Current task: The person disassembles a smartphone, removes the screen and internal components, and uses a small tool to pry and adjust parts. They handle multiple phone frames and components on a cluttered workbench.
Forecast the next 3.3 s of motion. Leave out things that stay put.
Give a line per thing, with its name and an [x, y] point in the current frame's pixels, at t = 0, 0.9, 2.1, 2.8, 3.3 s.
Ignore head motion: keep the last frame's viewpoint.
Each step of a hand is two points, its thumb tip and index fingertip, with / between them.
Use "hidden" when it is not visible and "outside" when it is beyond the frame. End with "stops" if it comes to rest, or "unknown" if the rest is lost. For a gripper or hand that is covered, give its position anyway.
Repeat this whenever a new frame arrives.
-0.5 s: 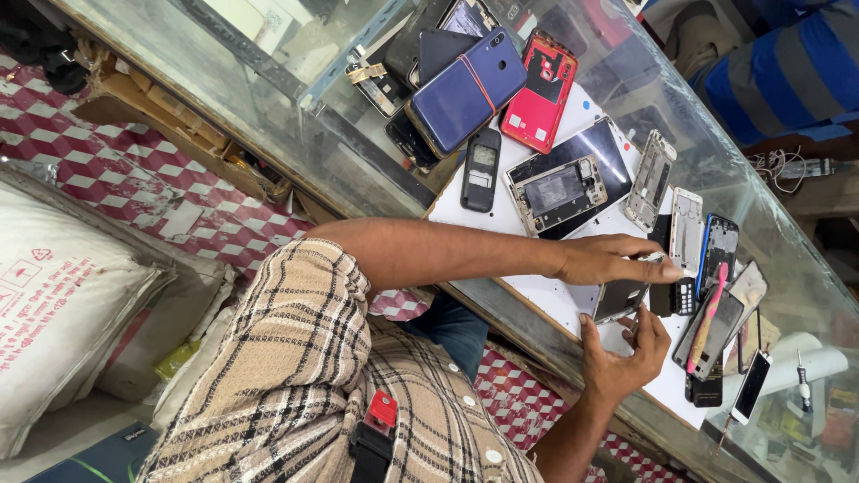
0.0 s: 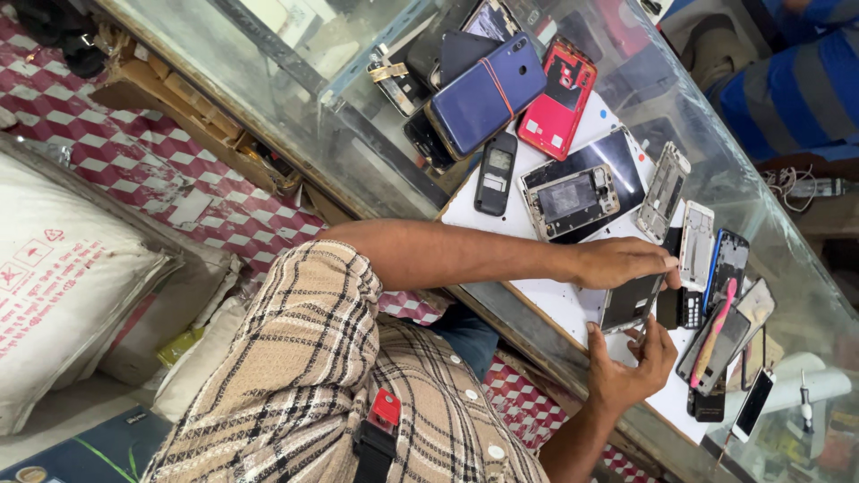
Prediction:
partly disassembled gray smartphone: [632, 297] [605, 304] [597, 299] [590, 299] [589, 298]
left hand: [672, 263]/[673, 290] [633, 297]/[636, 288] [619, 285]/[617, 277] [605, 281]/[612, 280] [605, 275]/[611, 279]

